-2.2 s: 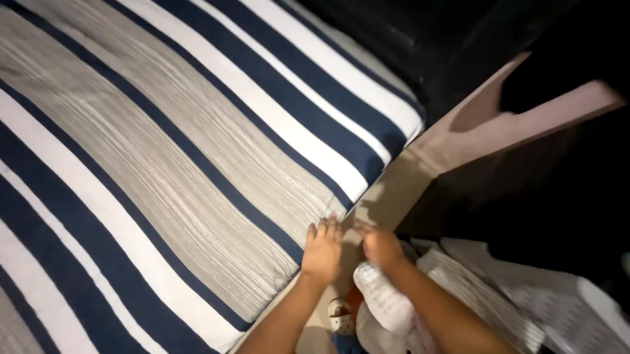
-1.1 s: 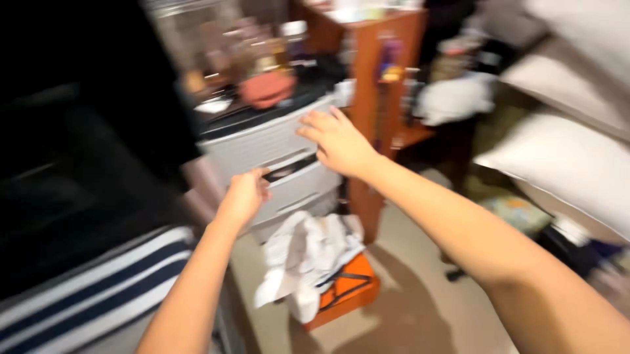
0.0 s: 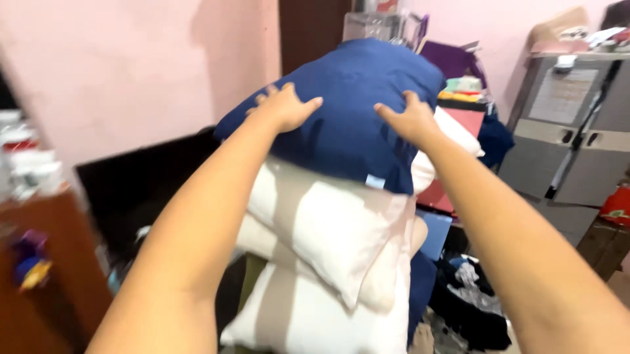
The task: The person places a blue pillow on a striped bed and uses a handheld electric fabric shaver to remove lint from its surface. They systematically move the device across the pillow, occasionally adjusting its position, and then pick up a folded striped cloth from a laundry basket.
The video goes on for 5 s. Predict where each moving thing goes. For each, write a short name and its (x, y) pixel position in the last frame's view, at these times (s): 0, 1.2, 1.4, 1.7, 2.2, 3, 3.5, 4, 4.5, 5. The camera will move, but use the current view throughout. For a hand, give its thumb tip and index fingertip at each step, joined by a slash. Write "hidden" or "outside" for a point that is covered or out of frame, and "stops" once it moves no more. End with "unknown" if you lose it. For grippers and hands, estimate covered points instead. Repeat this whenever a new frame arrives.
navy blue pillow: (340, 116) (365, 61) (348, 49) (165, 96) hidden hidden hidden hidden hidden hidden
left hand: (321, 103)/(288, 81) outside outside unknown
right hand: (376, 108)/(407, 92) outside/(450, 13) outside outside unknown

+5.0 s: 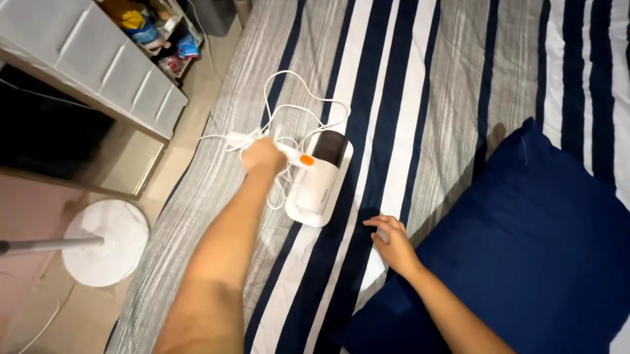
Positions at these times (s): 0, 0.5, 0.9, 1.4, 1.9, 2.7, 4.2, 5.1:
white corded handheld fabric shaver with orange button: (318, 173) (313, 176) (310, 173) (348, 168) (512, 72) outside outside (586, 268)
left hand: (280, 153)/(270, 150) (243, 152)/(239, 150) (246, 158)/(247, 155) (325, 185)/(317, 175) (514, 92)/(491, 79) outside outside (594, 281)/(556, 257)
right hand: (373, 237)/(366, 223) (396, 254)/(388, 242) (380, 246)/(369, 234) (440, 273)/(433, 262) (539, 337)/(536, 321) outside outside/(507, 335) (570, 353)/(604, 323)

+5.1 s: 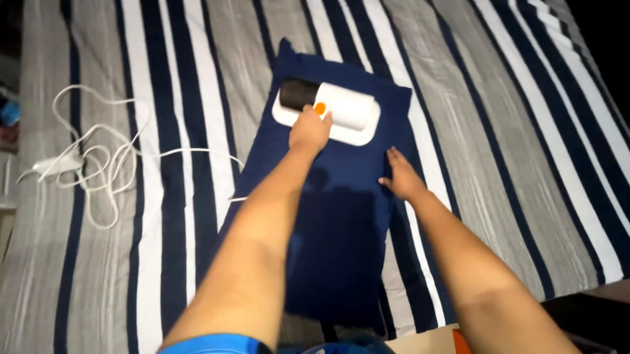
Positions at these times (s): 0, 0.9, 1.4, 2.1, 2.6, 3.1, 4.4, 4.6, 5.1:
white corded handheld fabric shaver with orange button: (325, 108) (291, 218) (255, 288) (320, 76) (321, 84) (298, 177) (395, 134) (396, 89) (390, 124)
left hand: (333, 114)/(314, 113) (289, 235)/(269, 227) (248, 313)/(228, 303) (320, 81)/(302, 83) (321, 81)/(305, 90) (298, 182)/(281, 181) (407, 146)/(381, 138) (413, 97)/(393, 93) (402, 134)/(385, 132)
right hand: (380, 181)/(389, 148) (379, 212)/(382, 182) (348, 219)/(345, 190) (349, 206)/(371, 157) (352, 210)/(369, 161) (372, 225)/(376, 178) (455, 196)/(453, 174) (460, 192)/(458, 172) (463, 186)/(460, 170)

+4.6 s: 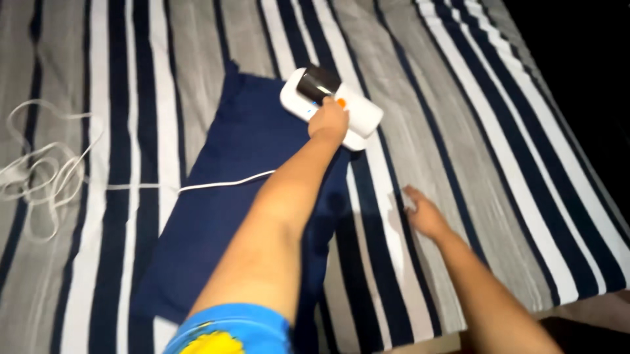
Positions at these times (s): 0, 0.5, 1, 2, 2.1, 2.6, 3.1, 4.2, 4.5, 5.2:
navy blue pillow: (256, 206) (256, 206) (256, 206) (256, 206) (256, 206) (256, 206) (277, 198) (296, 191) (305, 184) (305, 184)
white corded handheld fabric shaver with orange button: (333, 104) (333, 139) (300, 239) (226, 237) (239, 203) (214, 278) (86, 300) (136, 107) (197, 106) (204, 179)
left hand: (349, 112)/(332, 108) (344, 149)/(328, 147) (312, 259)/(295, 253) (225, 256)/(207, 251) (242, 215)/(223, 215) (209, 304)/(191, 298) (74, 327)/(69, 337) (119, 118)/(118, 123) (198, 103)/(187, 117) (200, 187)/(186, 191)
right hand: (407, 208)/(405, 188) (410, 203)/(407, 185) (378, 237)/(373, 217) (351, 240)/(355, 224) (354, 232)/(356, 215) (282, 200)/(266, 164) (252, 213)/(251, 195) (296, 169)/(312, 160) (315, 219)/(317, 160) (312, 224)/(313, 165)

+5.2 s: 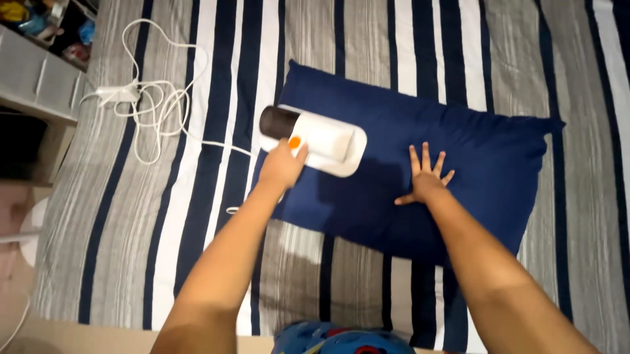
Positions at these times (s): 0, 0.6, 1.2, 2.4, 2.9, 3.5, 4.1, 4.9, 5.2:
white corded handheld fabric shaver with orange button: (309, 138) (287, 163) (349, 72) (303, 178) (272, 228) (379, 94) (397, 89) (380, 134) (375, 153)
left hand: (306, 146)/(288, 146) (275, 167)/(257, 172) (353, 63)/(340, 72) (299, 198)/(280, 191) (267, 247)/(248, 242) (376, 105)/(358, 107) (403, 90)/(398, 93) (392, 138)/(375, 142) (384, 165)/(361, 164)
right hand: (395, 207)/(412, 146) (412, 141)/(424, 110) (404, 166)/(427, 133) (410, 179)/(430, 147) (412, 176)/(431, 145) (451, 169)/(478, 143) (448, 175)/(474, 151) (448, 195)/(469, 170) (448, 197)/(469, 172)

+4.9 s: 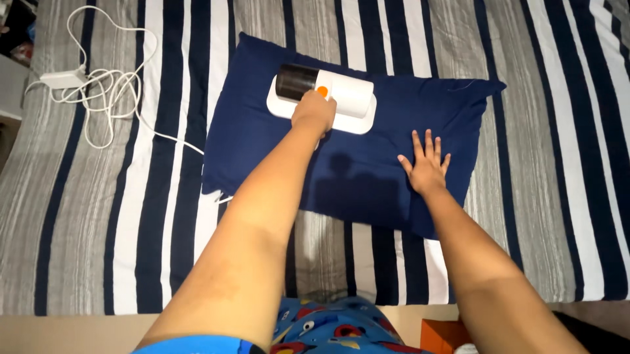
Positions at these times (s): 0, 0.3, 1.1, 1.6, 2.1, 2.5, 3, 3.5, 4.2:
white corded handheld fabric shaver with orange button: (322, 96) (320, 116) (309, 170) (295, 186) (221, 197) (239, 90) (235, 131) (233, 155) (248, 167)
left hand: (333, 99)/(319, 106) (329, 127)/(309, 130) (317, 203)/(305, 199) (299, 215)/(289, 216) (221, 225)/(218, 227) (239, 103)/(234, 112) (231, 157)/(231, 159) (228, 182)/(228, 179) (240, 192)/(228, 187)
right hand: (398, 157)/(415, 131) (398, 158)/(415, 132) (396, 161)/(415, 134) (384, 168)/(401, 137) (357, 143)/(362, 111) (323, 151)/(332, 115) (322, 159)/(330, 124) (320, 163)/(329, 126) (387, 157)/(408, 120)

